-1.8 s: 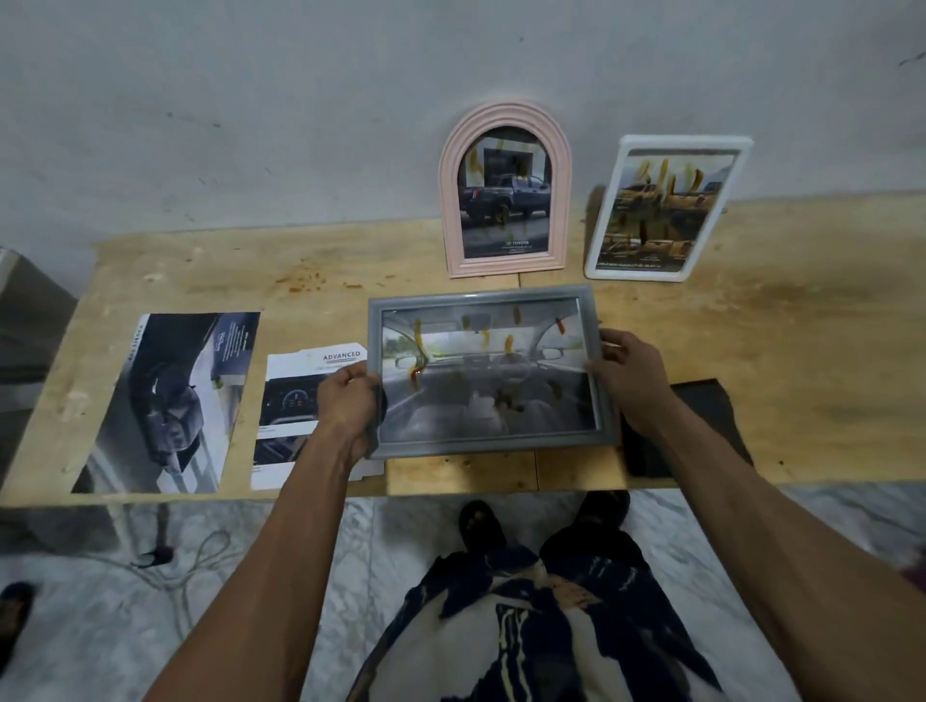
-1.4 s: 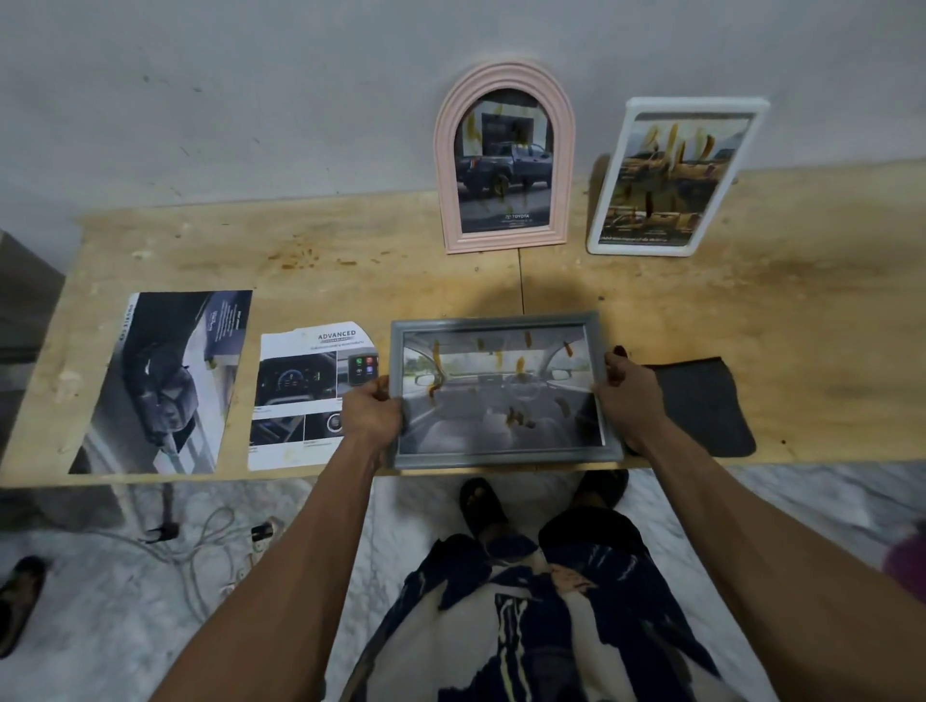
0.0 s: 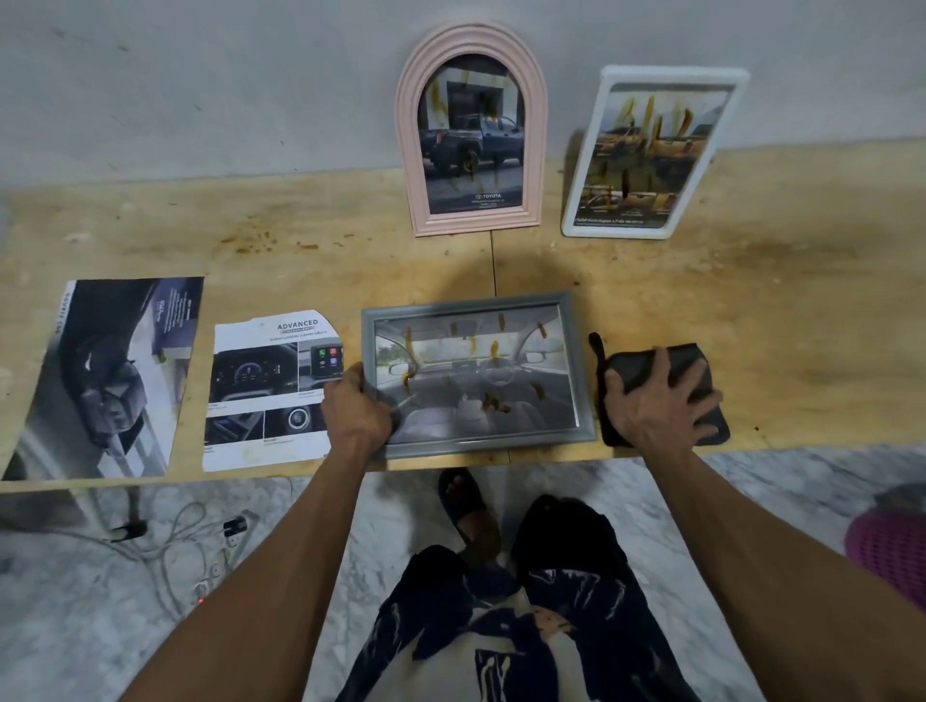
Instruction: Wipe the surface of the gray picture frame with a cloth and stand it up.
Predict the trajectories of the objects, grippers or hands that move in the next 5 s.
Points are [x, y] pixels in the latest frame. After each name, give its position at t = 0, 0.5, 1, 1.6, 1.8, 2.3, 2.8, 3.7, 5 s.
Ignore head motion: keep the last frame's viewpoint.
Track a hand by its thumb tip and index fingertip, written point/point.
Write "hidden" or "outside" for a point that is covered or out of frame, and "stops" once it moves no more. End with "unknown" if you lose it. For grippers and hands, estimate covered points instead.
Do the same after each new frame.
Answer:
black cloth: [661, 394] [652, 373] [578, 324] [542, 327] [536, 327] [492, 322] [435, 322] [388, 367] [501, 341]
left hand: [369, 400]/[378, 379] [370, 397]/[367, 373] [374, 366]/[365, 342] [378, 369]/[361, 334] [377, 370]/[362, 335] [377, 368]/[360, 332] [377, 370]/[361, 334] [359, 369]/[361, 336] [376, 368]/[361, 333]
right hand: [611, 373]/[658, 356] [638, 395]/[654, 376] [579, 312]/[593, 307] [532, 338]/[543, 324] [526, 335]/[537, 318] [484, 335]/[489, 323] [430, 336]/[435, 327] [398, 386]/[389, 378] [492, 351]/[504, 326]

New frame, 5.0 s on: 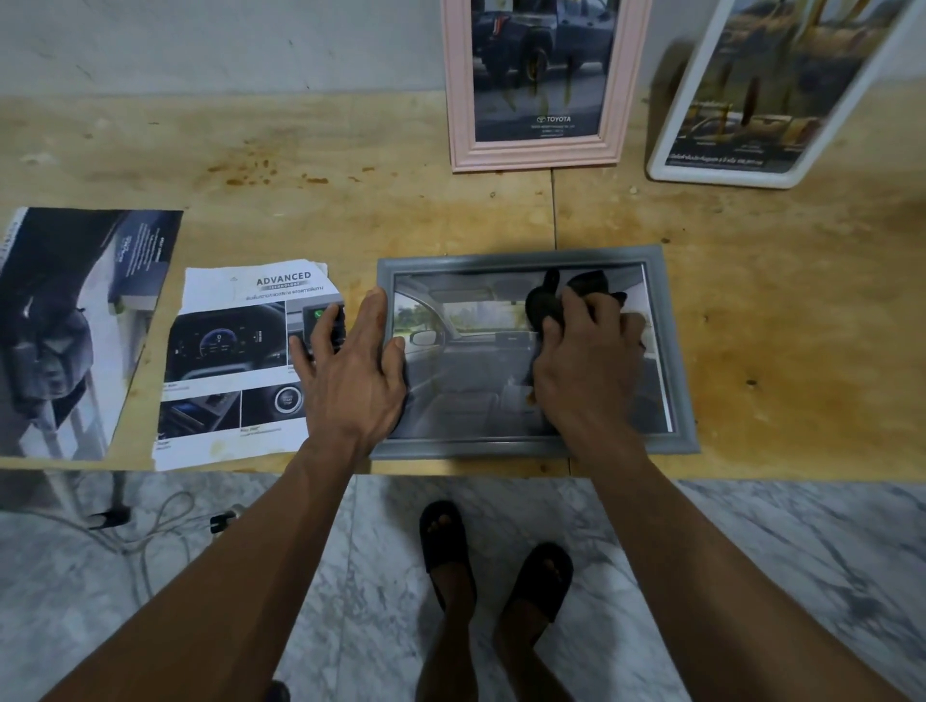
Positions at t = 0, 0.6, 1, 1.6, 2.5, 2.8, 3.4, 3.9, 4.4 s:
black cloth: [570, 304] [475, 314] [417, 360] [618, 346] [489, 359] [419, 382] [547, 427] [614, 299] [535, 278]
left hand: [393, 335]/[375, 288] [393, 332]/[374, 289] [382, 333]/[373, 291] [380, 333]/[374, 295] [380, 334]/[376, 295] [373, 333]/[372, 295] [378, 332]/[377, 296] stops
right hand: [553, 320]/[570, 289] [466, 353]/[470, 321] [429, 390]/[419, 373] [610, 378]/[621, 345] [482, 396]/[489, 363] [427, 420]/[417, 398] [564, 437]/[552, 417] [635, 286]/[642, 289] [531, 288]/[543, 269]

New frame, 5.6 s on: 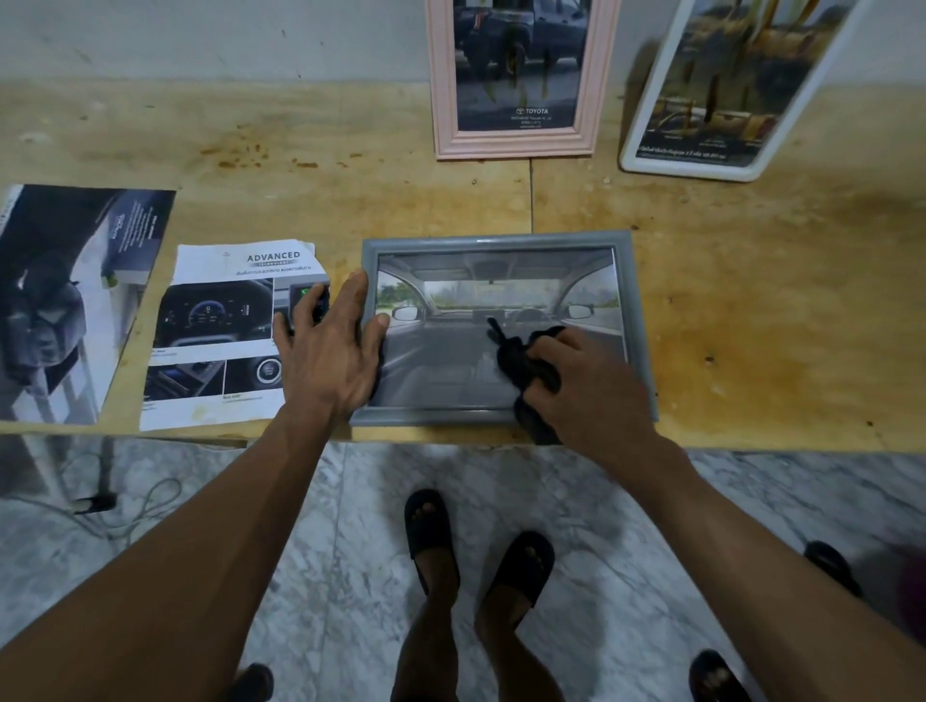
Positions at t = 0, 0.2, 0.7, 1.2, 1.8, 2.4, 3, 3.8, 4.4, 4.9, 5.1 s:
gray picture frame: [501, 327] [501, 327] [501, 327] [501, 327] [501, 327] [498, 329] [495, 327] [348, 150] [212, 44] [249, 50] [257, 52]
black cloth: [531, 371] [582, 324] [563, 311] [611, 403] [730, 345] [725, 360] stops
left hand: [377, 311]/[357, 273] [377, 311]/[361, 274] [375, 310]/[361, 273] [375, 308]/[360, 273] [381, 309]/[362, 273] [382, 311]/[361, 274] [361, 303]/[354, 304] [52, 126]/[80, 145] [36, 41]/[31, 29] [99, 31]/[97, 15] [111, 38]/[110, 19]
right hand: [531, 382]/[531, 361] [603, 340]/[600, 334] [578, 323]/[573, 309] [616, 372]/[603, 376] [691, 376]/[731, 322] [626, 345]/[651, 322] [638, 330]/[642, 327] [629, 119]/[607, 105] [368, 10]/[370, 15] [371, 57]/[384, 42] [375, 56]/[392, 46]

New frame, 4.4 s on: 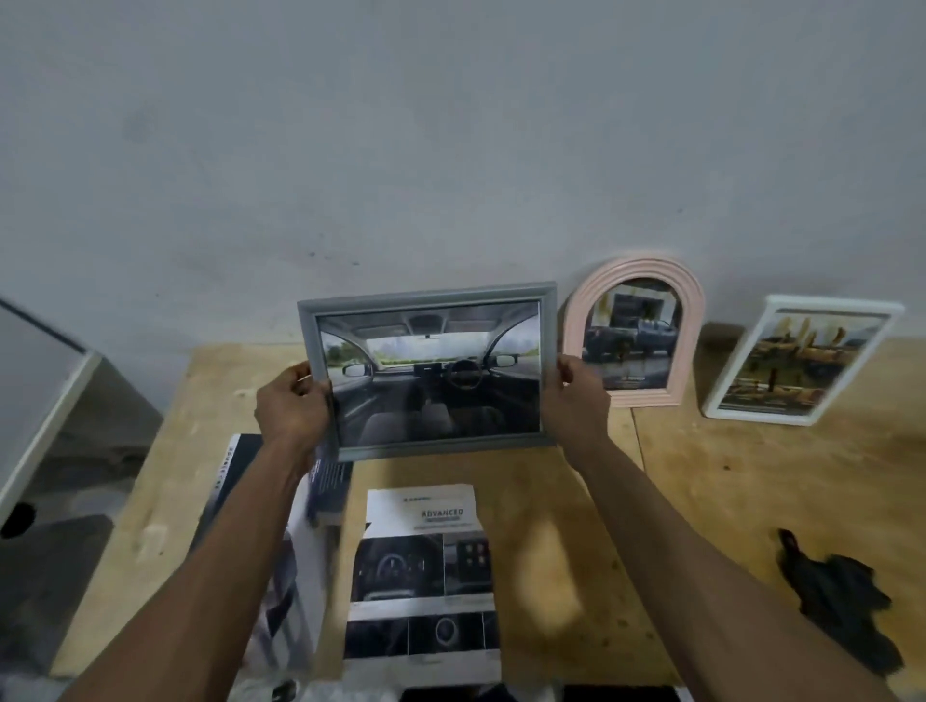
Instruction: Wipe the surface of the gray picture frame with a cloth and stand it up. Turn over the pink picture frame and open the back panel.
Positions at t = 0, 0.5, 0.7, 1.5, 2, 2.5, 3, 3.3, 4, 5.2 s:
gray picture frame: [433, 372] [432, 349] stops
pink arched picture frame: [632, 333] [632, 333] [632, 333] [632, 333] [629, 333] [610, 344] [620, 402] [619, 467] [648, 547] [635, 571]
brown arched back panel: hidden hidden hidden hidden hidden hidden hidden hidden [669, 544] [646, 577]
arched truck picture with white back: [632, 334] [632, 334] [632, 334] [632, 334] [629, 335] [608, 345] [615, 401] [612, 463] hidden hidden
left hand: [323, 382]/[312, 367] [339, 349]/[333, 334] [342, 349]/[339, 333] [355, 347]/[324, 339] [540, 353]/[534, 349] [571, 357]/[563, 356] [556, 414]/[567, 427] [547, 491]/[553, 496] [575, 526]/[566, 532] [585, 604]/[546, 580]
right hand: [555, 370]/[548, 363] [529, 363]/[531, 346] [530, 361]/[535, 345] [526, 369]/[549, 343] [676, 358]/[689, 340] [677, 367]/[679, 342] [719, 395]/[699, 400] [724, 480]/[706, 468] [743, 636]/[709, 593] [732, 608]/[726, 598]

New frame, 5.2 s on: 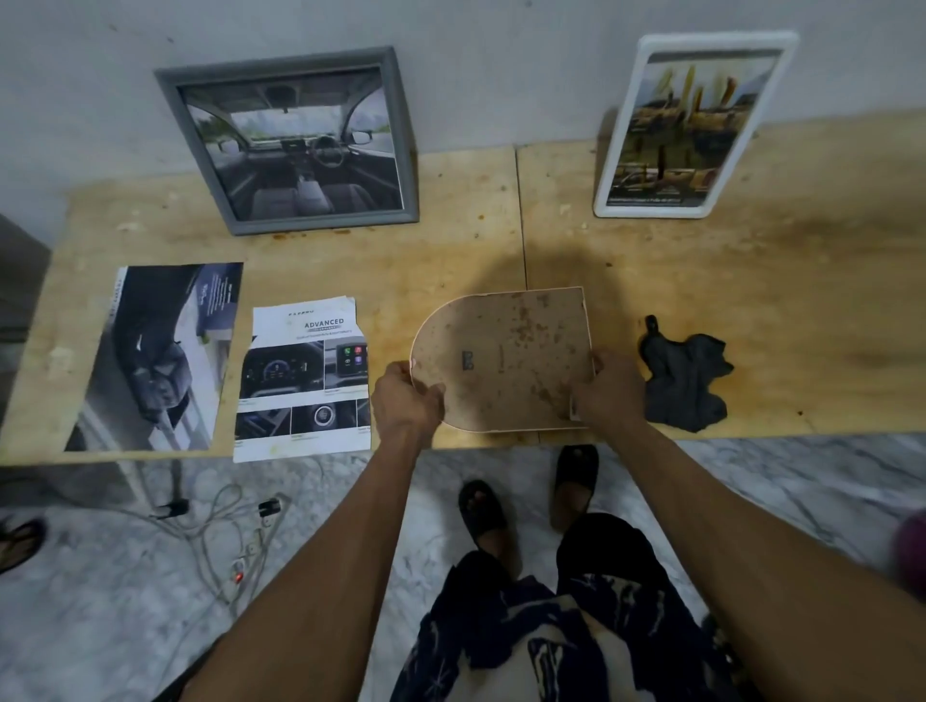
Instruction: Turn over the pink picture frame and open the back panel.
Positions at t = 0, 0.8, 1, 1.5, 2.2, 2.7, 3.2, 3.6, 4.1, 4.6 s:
brown arched back panel: [503, 360] [504, 360] [501, 360] [485, 361] [476, 365] [453, 363] [438, 344] [500, 300] [503, 230] [503, 228]
left hand: [443, 385]/[413, 370] [441, 354]/[414, 366] [462, 348]/[435, 372] [454, 360]/[423, 374] [438, 360]/[402, 364] [405, 364]/[382, 356] [382, 357]/[371, 347] [445, 308]/[404, 292] [464, 249]/[425, 239] [463, 245]/[423, 236]
right hand: [579, 380]/[578, 375] [565, 388]/[579, 348] [565, 391]/[581, 345] [561, 391]/[579, 342] [567, 378]/[577, 347] [570, 389]/[579, 346] [563, 342]/[582, 321] [566, 312]/[588, 287] [561, 241]/[567, 238] [555, 259]/[570, 236]

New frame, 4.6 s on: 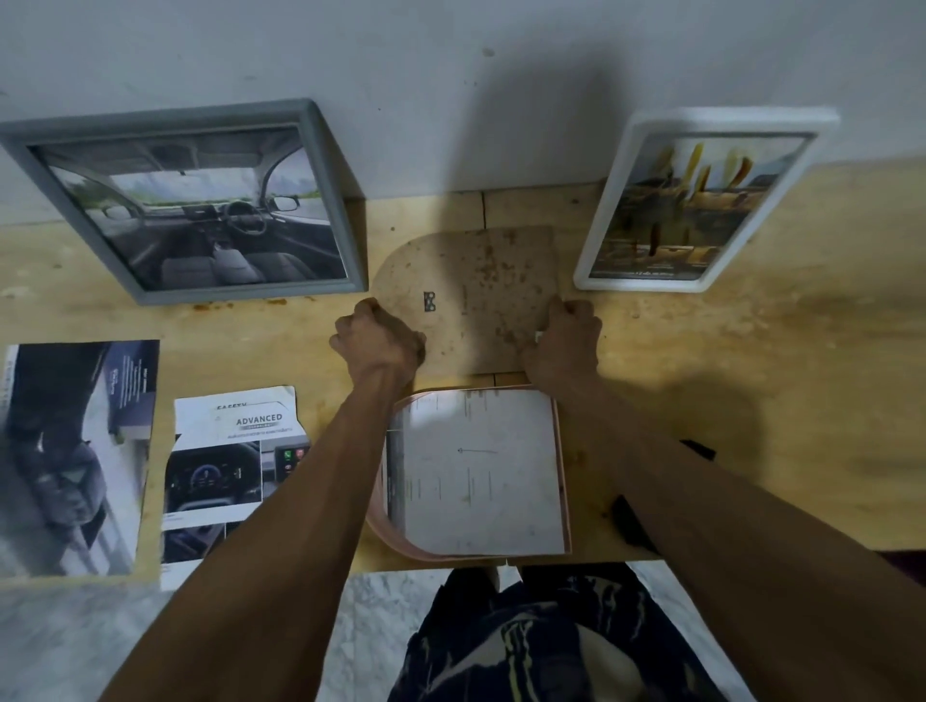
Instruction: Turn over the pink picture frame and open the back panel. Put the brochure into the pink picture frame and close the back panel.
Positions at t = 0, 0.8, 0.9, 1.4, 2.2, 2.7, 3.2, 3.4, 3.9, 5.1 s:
arched truck picture with white back: [476, 470] [475, 449] [476, 446] [475, 450] [429, 498] [307, 532] [95, 500] [52, 491] [67, 474] [32, 488]
left hand: [420, 325]/[373, 309] [422, 496]/[399, 498] [426, 498]/[397, 489] [414, 483]/[397, 477] [335, 519]/[337, 509] [238, 624]/[209, 625] [1, 546]/outside outside outside [177, 483]/[162, 457]
right hand: [527, 344]/[544, 313] [509, 496]/[534, 446] [505, 509]/[528, 456] [505, 511]/[526, 459] [455, 472]/[462, 429] [359, 534]/[362, 533] [146, 518]/[141, 516] [87, 510]/[86, 505] [103, 491]/[100, 483] [263, 487]/[297, 471]

